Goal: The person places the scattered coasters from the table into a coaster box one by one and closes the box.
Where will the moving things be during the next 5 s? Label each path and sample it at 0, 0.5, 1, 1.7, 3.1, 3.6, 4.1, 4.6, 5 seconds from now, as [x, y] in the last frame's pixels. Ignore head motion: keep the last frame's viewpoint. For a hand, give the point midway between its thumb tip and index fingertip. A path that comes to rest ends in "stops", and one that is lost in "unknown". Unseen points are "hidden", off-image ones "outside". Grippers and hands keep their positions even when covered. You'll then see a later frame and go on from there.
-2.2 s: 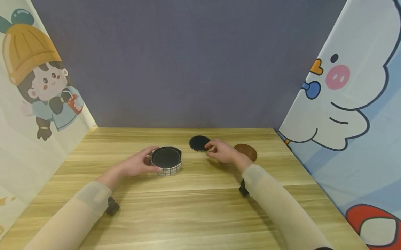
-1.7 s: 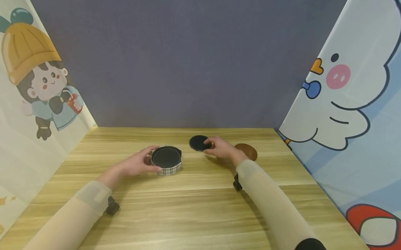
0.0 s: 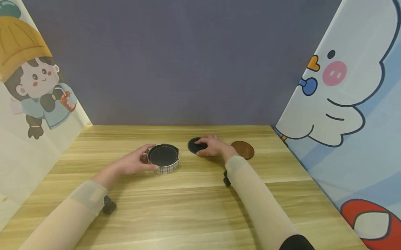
black round coaster: [199, 146] [201, 154] [205, 164] [207, 172] [207, 172] [207, 172] [207, 172] [204, 167] [200, 164]
right hand: [197, 148] [200, 158] [205, 170] [207, 178] [206, 174] [206, 174] [206, 173] [204, 167] [200, 165]

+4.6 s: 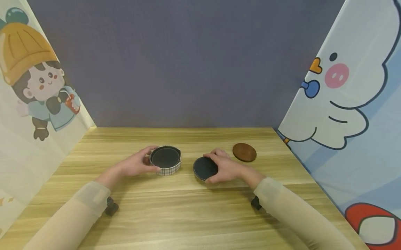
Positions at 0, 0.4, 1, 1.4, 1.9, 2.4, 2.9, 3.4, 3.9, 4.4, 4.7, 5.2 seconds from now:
black round coaster: [206, 169] [201, 166] [193, 161] [183, 160] [175, 158] [168, 155] stops
right hand: [206, 169] [201, 167] [193, 161] [183, 160] [174, 157] [168, 155] [164, 157] [164, 157] [167, 157] [168, 158] [169, 157] [189, 159]

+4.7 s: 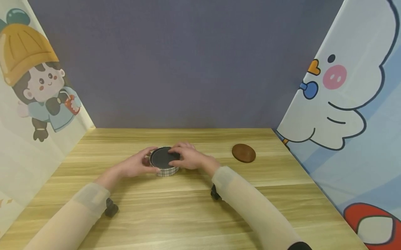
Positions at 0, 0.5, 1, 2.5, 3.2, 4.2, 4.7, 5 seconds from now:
brown round coaster: [244, 153] [244, 153] [244, 153] [243, 153] [242, 152] [220, 157] [205, 158] [195, 157]
right hand: [169, 158] [189, 159] [217, 164] [245, 152] [242, 152] [219, 157] [204, 159] [195, 158]

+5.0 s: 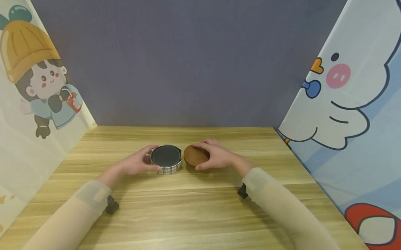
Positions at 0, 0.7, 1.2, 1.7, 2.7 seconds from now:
brown round coaster: [196, 156] [175, 156] [168, 156] stops
right hand: [196, 157] [174, 157] [165, 157] [164, 157] [166, 154]

